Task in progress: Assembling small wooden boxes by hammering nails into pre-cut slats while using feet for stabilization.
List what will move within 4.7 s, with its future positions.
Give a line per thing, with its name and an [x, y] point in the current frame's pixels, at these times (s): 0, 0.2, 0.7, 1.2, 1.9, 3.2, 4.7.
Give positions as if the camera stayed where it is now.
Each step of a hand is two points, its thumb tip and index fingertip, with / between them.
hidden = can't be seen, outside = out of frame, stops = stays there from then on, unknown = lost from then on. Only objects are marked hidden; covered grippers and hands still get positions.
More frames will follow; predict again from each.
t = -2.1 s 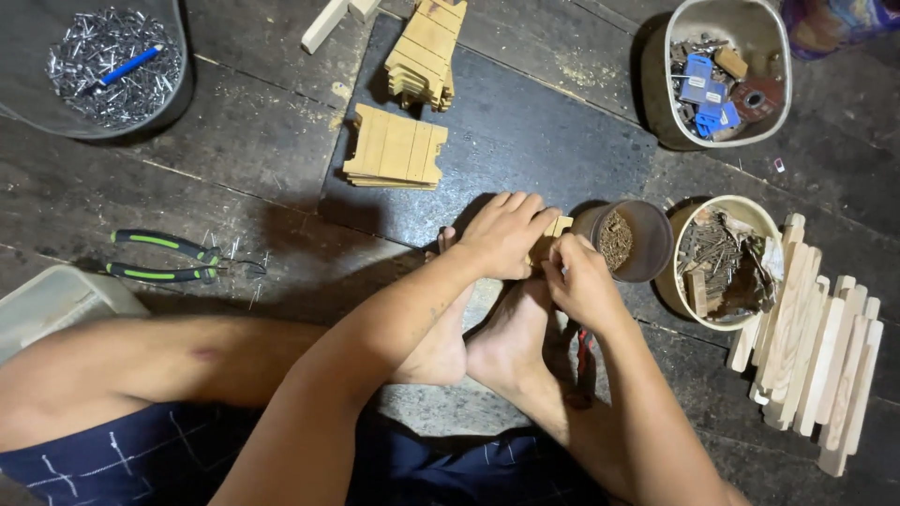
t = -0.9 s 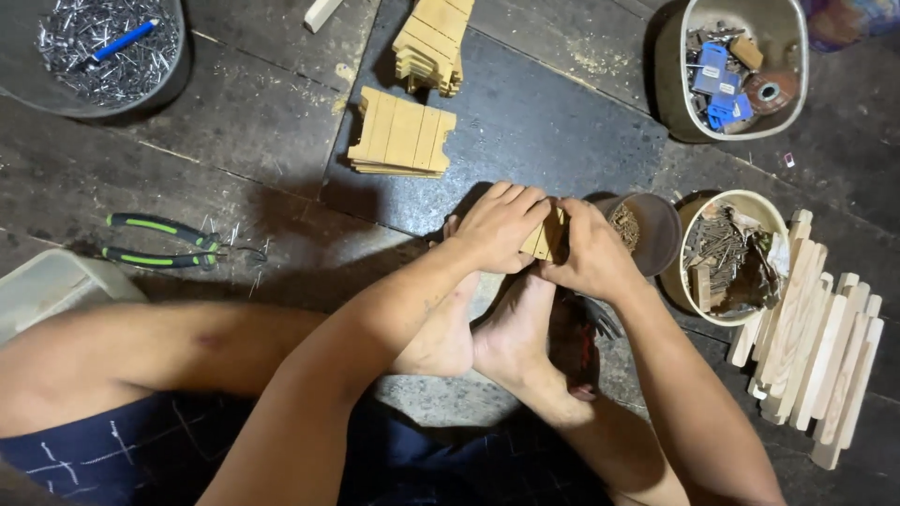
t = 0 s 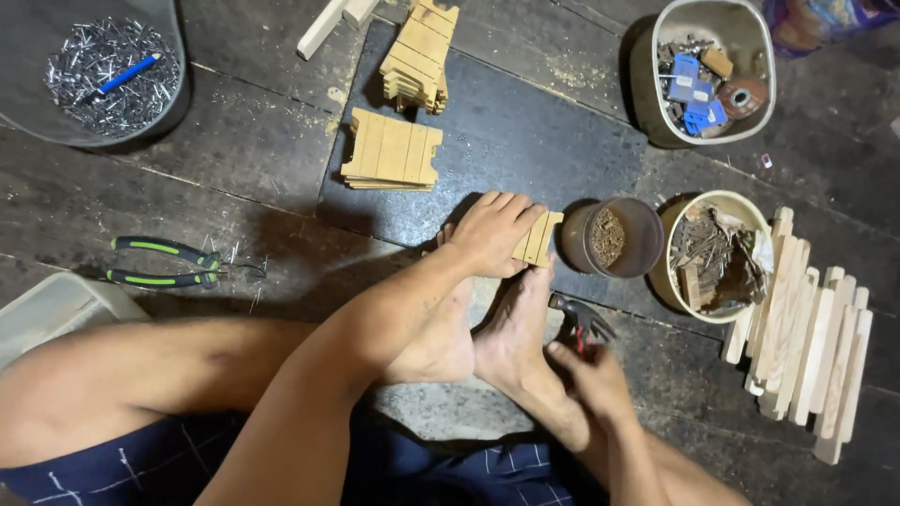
red and black claw hammer: [584, 337] [599, 346] [556, 299] [553, 304] [553, 309] [566, 324] [605, 352]
left hand: [520, 261]/[539, 203] [519, 261]/[538, 204] [517, 250]/[537, 203] [508, 250]/[534, 201] [504, 255]/[534, 201] [521, 254]/[539, 198] [507, 262]/[505, 242]
right hand: [556, 349]/[572, 358] [571, 371]/[586, 351] [543, 324]/[559, 284] [541, 330]/[559, 293] [539, 333]/[552, 299] [548, 340]/[568, 320] [706, 280]/[723, 268]

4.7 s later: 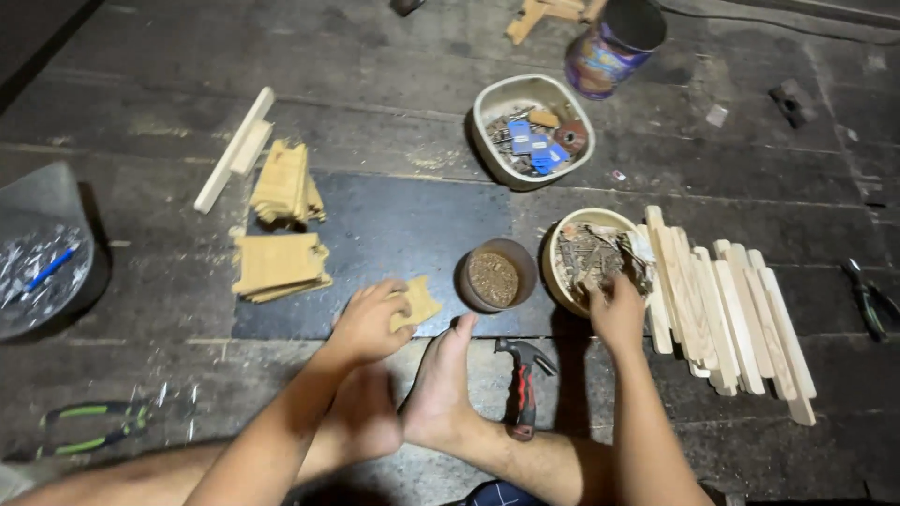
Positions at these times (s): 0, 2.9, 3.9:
small yellow wooden box: [409, 304] [389, 263] [403, 311]
green and black pliers: [110, 423] hidden [444, 359]
left hand: [409, 334]/[405, 317] outside [376, 364]/[368, 286]
right hand: [595, 292]/[606, 278] [362, 270]/[353, 266] [480, 395]/[497, 379]

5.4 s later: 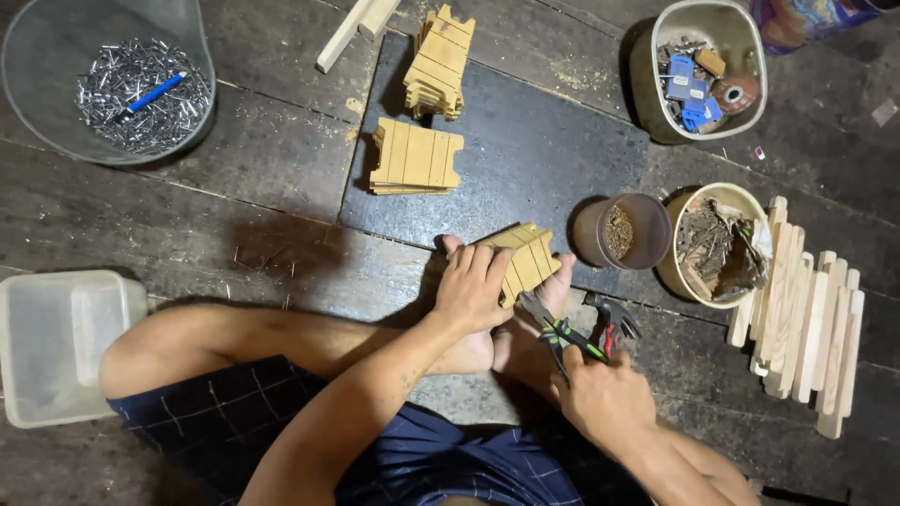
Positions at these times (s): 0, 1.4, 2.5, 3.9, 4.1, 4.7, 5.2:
small yellow wooden box: [520, 259] [523, 261] [529, 258] [536, 246] stops
green and black pliers: [562, 335] [531, 350] [568, 327] [546, 324] [555, 320] [567, 328] [528, 314]
left hand: [506, 302]/[508, 248] [504, 302]/[509, 253] [505, 305]/[508, 240] [500, 286]/[528, 217] stops
right hand: [559, 376]/[582, 365] [517, 398]/[532, 394] [590, 366]/[583, 344] [550, 374]/[552, 361] [556, 355]/[561, 336] [565, 357]/[570, 341] [518, 367]/[534, 320]

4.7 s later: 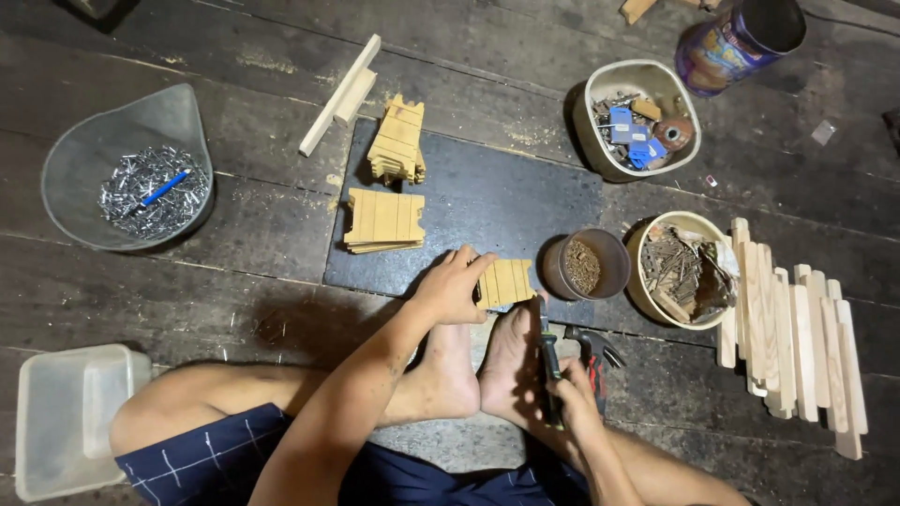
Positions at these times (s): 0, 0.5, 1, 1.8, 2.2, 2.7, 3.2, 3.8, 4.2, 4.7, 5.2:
small yellow wooden box: [503, 282] [503, 280] [505, 282] [486, 293] [481, 281] stops
green and black pliers: [548, 358] [507, 348] [507, 346] [597, 417] [615, 384] stops
brown cup of small nails: [588, 264] [588, 264] [588, 264] [588, 264] [566, 270] [560, 267] [571, 271] stops
left hand: [476, 317]/[494, 255] [473, 318]/[494, 254] [476, 317]/[493, 256] [466, 317]/[469, 280] [459, 309]/[461, 285] [459, 305]/[454, 298] [460, 303]/[456, 303] stops
right hand: [547, 385]/[550, 369] [501, 398]/[512, 353] [506, 398]/[509, 368] [511, 323]/[479, 308] [561, 283]/[553, 271] [559, 268]/[557, 258] [541, 284]/[541, 264] [488, 296]/[492, 291] [486, 296]/[491, 293] [484, 301]/[485, 299] [506, 315]/[521, 296]

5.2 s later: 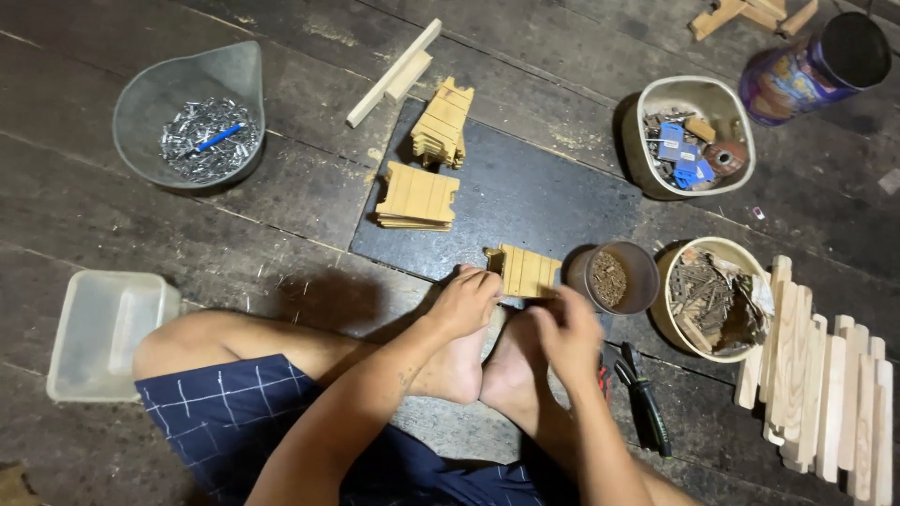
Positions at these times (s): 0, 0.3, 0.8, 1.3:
red and black claw hammer: [603, 379] [602, 377] [554, 332] [562, 335]
right hand: [541, 310]/[559, 293] [593, 393]/[605, 395] [537, 354]/[551, 324] [537, 357]/[557, 336]

